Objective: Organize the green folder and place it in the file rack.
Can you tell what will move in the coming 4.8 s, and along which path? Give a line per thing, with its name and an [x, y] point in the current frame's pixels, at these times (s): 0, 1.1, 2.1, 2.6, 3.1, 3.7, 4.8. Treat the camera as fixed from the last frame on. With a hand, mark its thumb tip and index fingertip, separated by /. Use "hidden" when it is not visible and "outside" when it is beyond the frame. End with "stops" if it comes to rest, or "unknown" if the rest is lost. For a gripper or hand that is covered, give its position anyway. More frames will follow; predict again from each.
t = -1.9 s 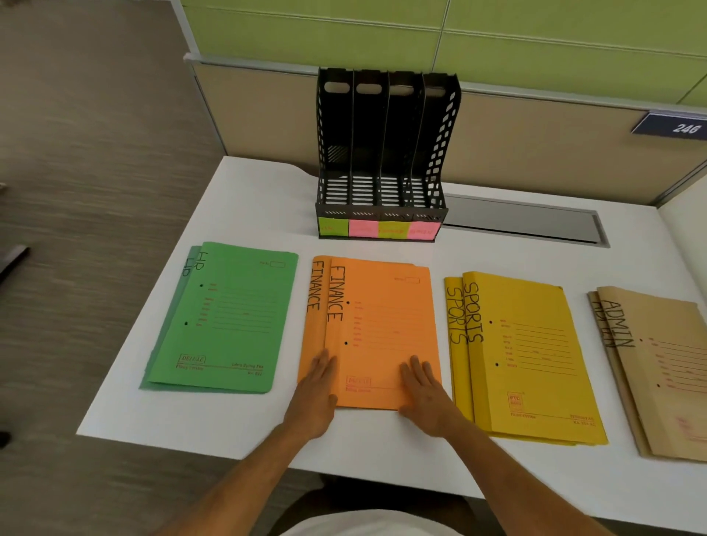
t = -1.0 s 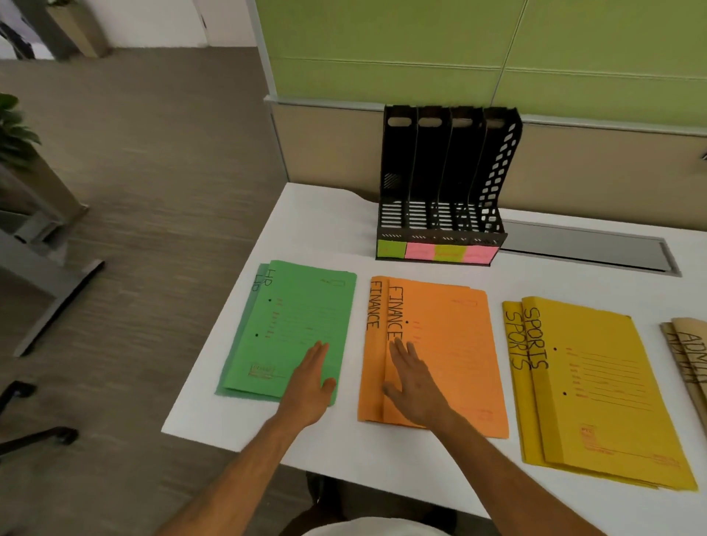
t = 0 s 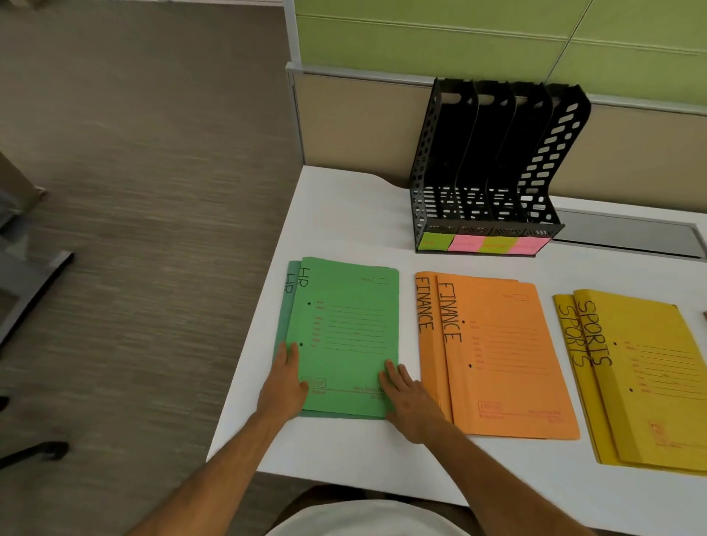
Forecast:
bright green HR folder: [346, 335] [371, 300] [524, 223] [589, 123] [545, 78] [470, 73] [461, 135]
left hand: [301, 384]/[292, 342] [309, 324]/[317, 299] [396, 238]/[399, 227] [428, 212]/[429, 201] [428, 221]/[424, 197] [432, 217]/[426, 199] [390, 258]/[385, 234]
right hand: [389, 411]/[383, 369] [426, 332]/[433, 310] [547, 258]/[538, 246] [572, 191]/[567, 179] [529, 142]/[521, 146] [452, 141]/[450, 142] [430, 233]/[432, 216]

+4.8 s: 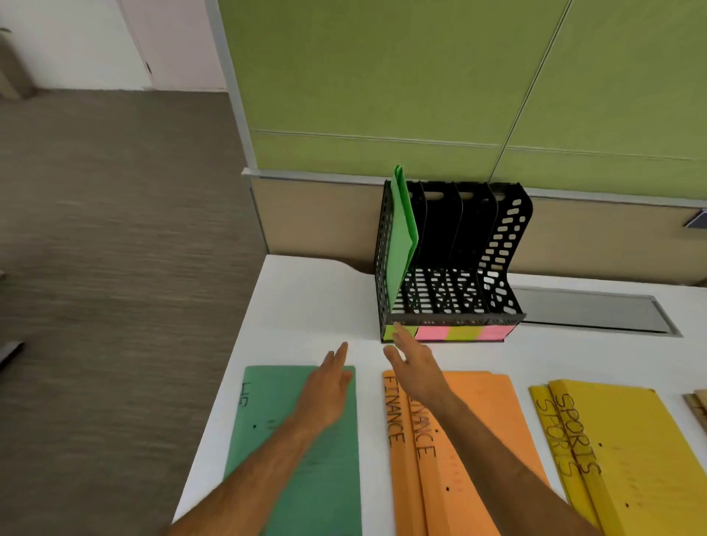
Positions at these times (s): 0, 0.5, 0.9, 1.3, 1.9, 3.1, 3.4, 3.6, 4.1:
dark green HR folder: [296, 448] [296, 448] [296, 448] [296, 448] [300, 448] [407, 379] [459, 302] [483, 265] [471, 212]
left hand: [349, 372]/[343, 343] [289, 501]/[279, 456] outside/[241, 501] outside/[244, 504] [222, 515]/[219, 478] [327, 379]/[340, 364] [364, 332]/[372, 314] [386, 331]/[384, 302] [387, 345]/[391, 311]
right hand: [387, 347]/[390, 325] [362, 503]/[369, 457] outside/[344, 532] outside outside/[342, 535] [448, 384]/[433, 372] [483, 325]/[466, 313] [498, 295]/[480, 287] [467, 255]/[464, 253]

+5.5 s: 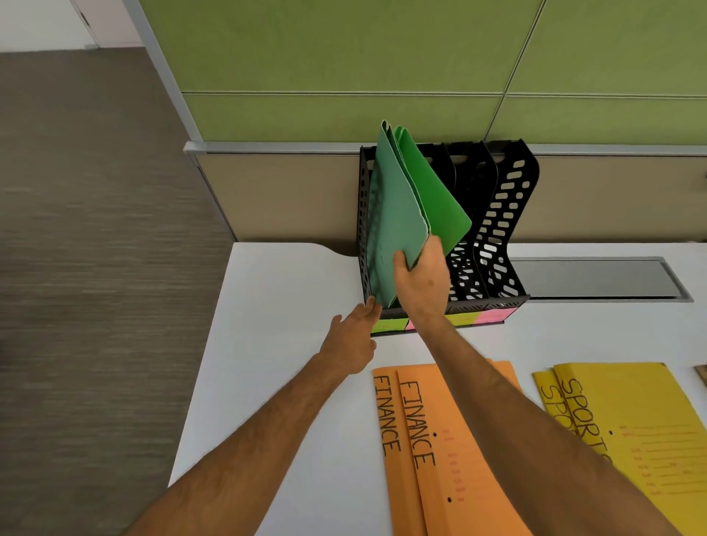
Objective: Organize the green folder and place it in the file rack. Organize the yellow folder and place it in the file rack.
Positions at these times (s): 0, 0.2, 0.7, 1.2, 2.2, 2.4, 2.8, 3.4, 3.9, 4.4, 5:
yellow SPORTS folder: [641, 442] [641, 442] [641, 442] [641, 442] [641, 442] [641, 442] [641, 442] [641, 442] [641, 442] [646, 463] [618, 469]
left hand: [372, 340]/[378, 301] [372, 340]/[378, 301] [372, 351]/[373, 307] [366, 472]/[357, 415] outside outside outside outside/[617, 496] outside/[647, 518] outside/[643, 509] outside/[566, 500]
right hand: [400, 250]/[417, 234] [412, 249]/[461, 213] [419, 309]/[473, 264] [440, 462]/[497, 410] outside outside outside outside outside outside outside

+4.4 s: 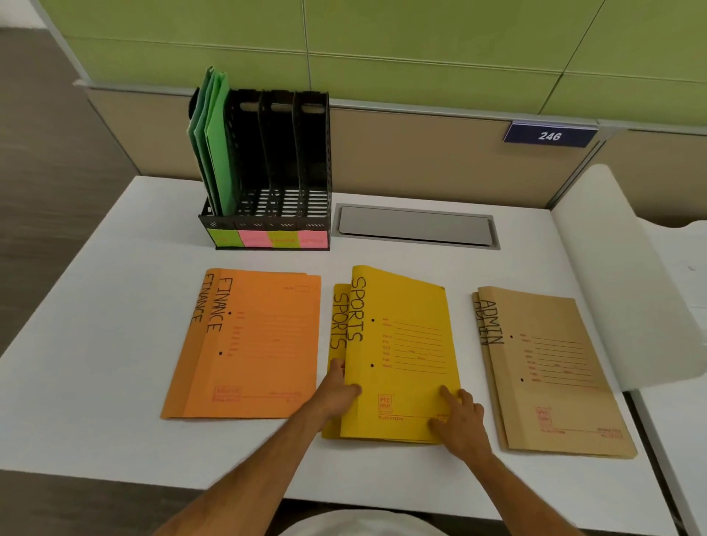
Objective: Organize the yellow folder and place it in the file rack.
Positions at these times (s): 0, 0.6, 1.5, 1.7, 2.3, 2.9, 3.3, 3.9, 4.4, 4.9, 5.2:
yellow SPORTS folder: [402, 356] [351, 343] [287, 315] [288, 282] [297, 172] [254, 90] [228, 77] [238, 112] [237, 136] stops
left hand: [357, 388]/[353, 366] [274, 368]/[281, 344] [212, 321]/[224, 298] [207, 288]/[212, 262] [210, 249]/[210, 211] [211, 248]/[214, 210] [212, 244]/[214, 208] [213, 243]/[214, 208] [210, 247]/[212, 209] [242, 310]/[242, 271] [267, 361]/[271, 323]
right hand: [433, 419]/[447, 390] [398, 354]/[405, 342] [296, 312]/[311, 299] [291, 287]/[301, 274] [283, 197]/[283, 194] [244, 122]/[248, 129] [219, 125]/[230, 112] [230, 182]/[237, 152] [230, 205]/[247, 183] [286, 304]/[304, 276] [332, 372]/[350, 345]

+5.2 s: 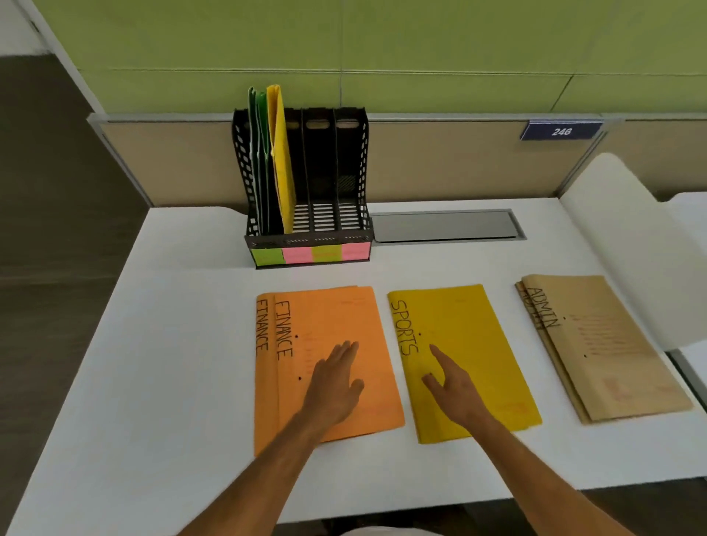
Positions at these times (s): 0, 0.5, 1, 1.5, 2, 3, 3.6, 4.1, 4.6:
yellow SPORTS folder: [462, 359] [462, 359] [462, 359] [456, 357] [445, 350] [369, 340] [381, 271] [366, 224] [326, 113]
left hand: [363, 379]/[356, 341] [420, 410]/[408, 379] [439, 409]/[414, 386] [453, 400]/[429, 388] [416, 387]/[408, 366] [302, 370]/[301, 344] [261, 282]/[254, 251] [253, 268]/[254, 231] [255, 269]/[255, 232]
right hand: [429, 379]/[437, 350] [514, 413]/[513, 387] [525, 421]/[513, 397] [522, 422]/[512, 400] [519, 380]/[515, 368] [406, 341]/[405, 328] [394, 282]/[394, 271] [368, 243]/[366, 238] [321, 149]/[321, 151]

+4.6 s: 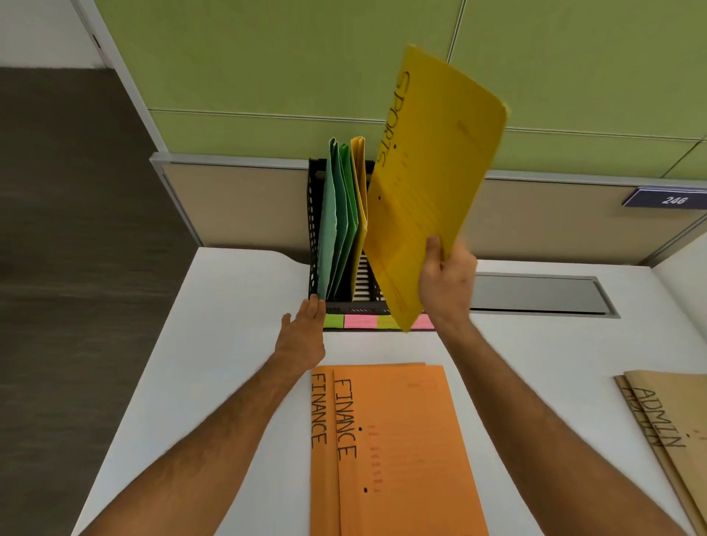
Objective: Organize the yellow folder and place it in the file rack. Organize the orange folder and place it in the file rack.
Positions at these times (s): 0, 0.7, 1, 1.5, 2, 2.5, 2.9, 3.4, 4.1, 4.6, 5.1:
yellow SPORTS folder: [431, 182] [380, 176] [371, 207] [373, 214] stops
orange FINANCE folder: [403, 453] [403, 453] [403, 453] [403, 453] [403, 453] [403, 453] [403, 453] [405, 451] [421, 439] [498, 378] [500, 317]
left hand: [317, 342]/[319, 297] [317, 338]/[320, 295] [317, 336]/[319, 294] [316, 343]/[318, 297] [348, 454]/[339, 407] outside/[355, 494] [362, 534]/[358, 500] [351, 518]/[355, 483] [340, 483]/[346, 449] [330, 359]/[324, 321] [325, 341]/[326, 296]
right hand: [432, 233]/[427, 231] [363, 244]/[376, 220] [359, 277]/[363, 262] [378, 307]/[388, 288] [429, 441]/[435, 407] outside/[451, 506] outside/[448, 509] outside/[466, 497] [475, 491]/[463, 456] [526, 420]/[523, 396] [501, 360]/[499, 357]

